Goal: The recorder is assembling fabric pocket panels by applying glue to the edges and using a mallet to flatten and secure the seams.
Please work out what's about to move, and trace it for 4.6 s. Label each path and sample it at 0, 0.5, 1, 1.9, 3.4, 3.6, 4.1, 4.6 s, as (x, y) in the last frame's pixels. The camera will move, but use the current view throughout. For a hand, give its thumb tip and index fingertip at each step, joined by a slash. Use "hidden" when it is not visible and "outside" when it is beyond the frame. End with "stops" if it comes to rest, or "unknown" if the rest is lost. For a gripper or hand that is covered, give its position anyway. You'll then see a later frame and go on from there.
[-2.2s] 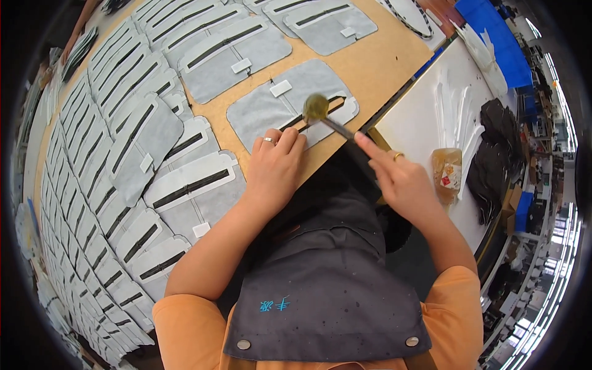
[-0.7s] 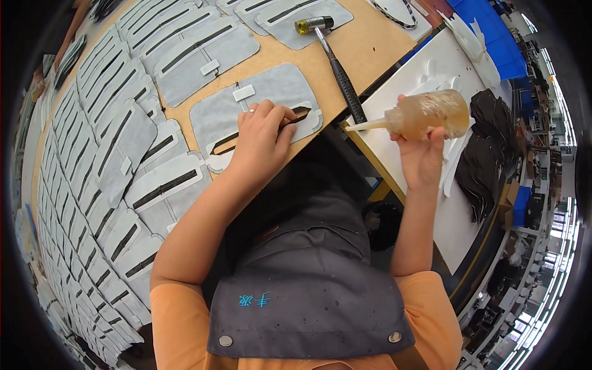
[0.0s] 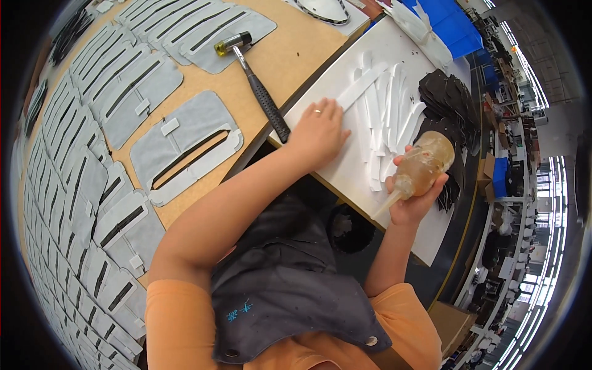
amber glue squeeze bottle: (422, 166) (391, 138) (315, 117) (287, 120) (273, 107) (287, 106) (367, 106) (324, 105)
grey slotted pocket panel: (185, 146) (186, 144) (192, 146) (192, 147) hidden (190, 147) (193, 140) (186, 168)
left hand: (351, 137)/(348, 113) (232, 150)/(230, 140) (221, 153)/(217, 147) (223, 150)/(217, 150) unknown
right hand: (447, 177)/(415, 146) (407, 148)/(394, 118) (335, 129)/(331, 91) (293, 133)/(311, 94) (275, 119)/(295, 84) (286, 119)/(306, 83) (409, 109)/(372, 84) (353, 101)/(324, 88)

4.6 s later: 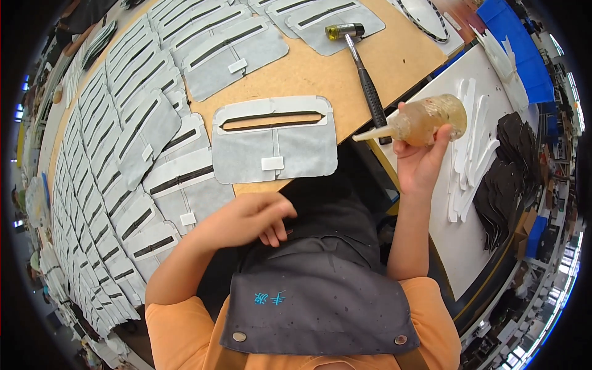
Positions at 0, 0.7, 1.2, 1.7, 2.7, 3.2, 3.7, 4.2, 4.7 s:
amber glue squeeze bottle: (427, 121) (394, 118) (385, 122) (402, 116) (396, 107) (452, 179) stops
grey slotted pocket panel: (275, 139) (277, 139) (276, 140) (276, 140) (276, 139) (277, 124) (299, 45) outside outside
left hand: (284, 194)/(288, 207) (305, 129)/(303, 123) (308, 128)/(305, 123) unknown
right hand: (450, 125)/(424, 103) (381, 130)/(399, 99) (366, 143)/(393, 99) (406, 133)/(404, 99) (389, 116)/(402, 93) (448, 178)/(466, 166) (345, 41)/(343, 28) outside (337, 46)/(336, 38)

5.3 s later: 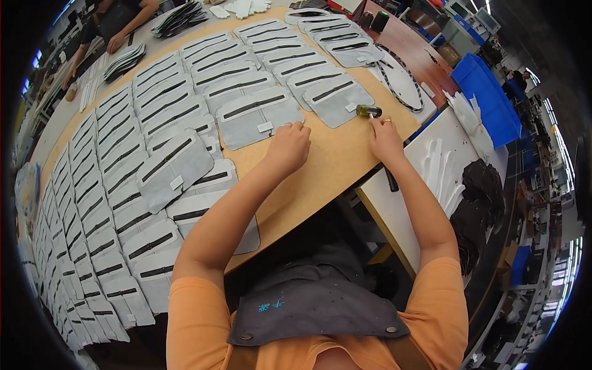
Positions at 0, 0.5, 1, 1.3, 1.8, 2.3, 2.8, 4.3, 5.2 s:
grey slotted pocket panel: (339, 99) (346, 89) (303, 189) (298, 194) (296, 193) (299, 190) (301, 193) (293, 191) (293, 193)
left hand: (309, 147)/(309, 137) (306, 176)/(307, 163) (306, 184)/(312, 174) (318, 195)/(323, 182) (317, 196)/(323, 180) (316, 196)/(325, 181) (271, 181)/(274, 161) (257, 180)/(260, 169) (258, 179)/(258, 171)
right hand: (366, 134)/(366, 119) (339, 110)/(340, 108) (339, 160)/(344, 152) (334, 169)/(337, 164) (328, 174)/(329, 165) (334, 189)/(335, 185) (342, 182)/(340, 178) (283, 207)/(266, 196) (289, 202)/(268, 195)

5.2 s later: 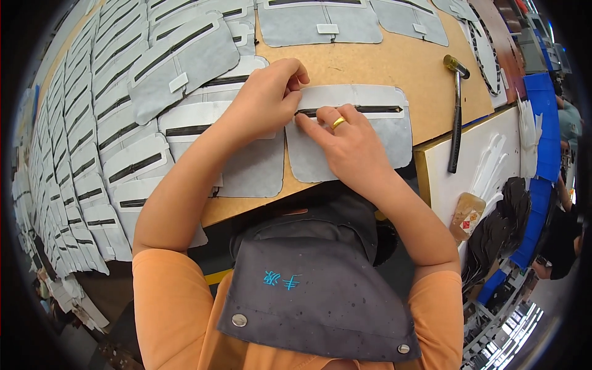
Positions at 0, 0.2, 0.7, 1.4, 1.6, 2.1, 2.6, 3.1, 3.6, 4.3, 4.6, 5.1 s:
left hand: (296, 94)/(299, 83) (296, 93)/(299, 84) (361, 150)/(372, 131) (367, 114)/(371, 102) (366, 112)/(379, 107) (355, 121)/(378, 113) (341, 121)/(361, 116) (330, 120)/(341, 111) (326, 121)/(340, 115) (326, 122)/(343, 115) (324, 125)/(346, 119) (319, 123)/(329, 113)
right hand: (331, 136)/(306, 121) (337, 132)/(319, 114) (362, 98)/(363, 89) (398, 115)/(395, 101) (395, 117)/(393, 101) (397, 119)/(400, 108) (386, 128)/(376, 114) (358, 124)/(357, 108) (357, 126)/(352, 119) (362, 127)/(365, 115) (363, 131)/(360, 116) (346, 131)/(346, 111)

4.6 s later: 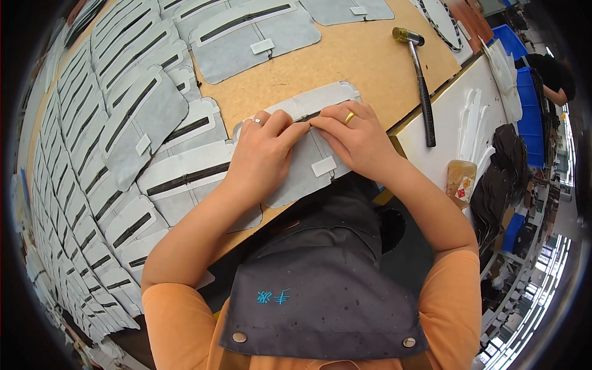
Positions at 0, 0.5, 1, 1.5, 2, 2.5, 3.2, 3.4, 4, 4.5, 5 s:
mallet with yellow head and black grip: (422, 81) (422, 81) (422, 81) (418, 78) (393, 93) (395, 128) (384, 51) (389, 37) stops
grey slotted pocket panel: (302, 142) (309, 142) (303, 140) (305, 143) (303, 142) (308, 144) (318, 132) (273, 97) (283, 112) stops
left hand: (287, 141)/(305, 129) (281, 140)/(287, 128) (247, 164)/(255, 152) (248, 166)/(252, 157) (280, 166)/(292, 154) (281, 170)/(294, 153) (280, 121)/(267, 108) (289, 137)/(285, 151) (328, 120)/(324, 115) (329, 121)/(319, 115) (316, 138)/(314, 123)
right hand: (327, 135)/(319, 121) (309, 141)/(302, 122) (308, 142)/(289, 132) (401, 78)/(402, 58) (402, 106)/(395, 74) (384, 150)/(390, 101) (397, 65)/(401, 34) (407, 105)/(408, 84) (349, 147)/(344, 130) (346, 148)/(341, 130) (339, 140)/(344, 129)

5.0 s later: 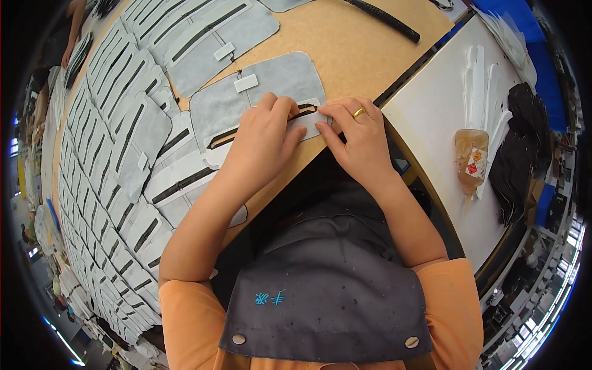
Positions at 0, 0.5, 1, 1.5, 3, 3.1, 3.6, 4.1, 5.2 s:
grey slotted pocket panel: (258, 109) (259, 111) (258, 110) (264, 108) (268, 112) stops
left hand: (297, 128)/(291, 113) (289, 122)/(305, 109) (293, 132)/(309, 120) (276, 135)/(287, 125) (268, 146)/(272, 136) (269, 147)/(273, 137) (269, 156)/(276, 141) (268, 155)/(283, 133) (232, 174)/(235, 159)
right hand: (321, 126)/(324, 113) (323, 123)/(324, 108) (330, 120)/(329, 108) (318, 126)/(306, 116) (297, 137)/(287, 133) (297, 137)/(287, 133) (300, 140)/(290, 133) (311, 139)/(295, 127) (286, 149)/(271, 140)

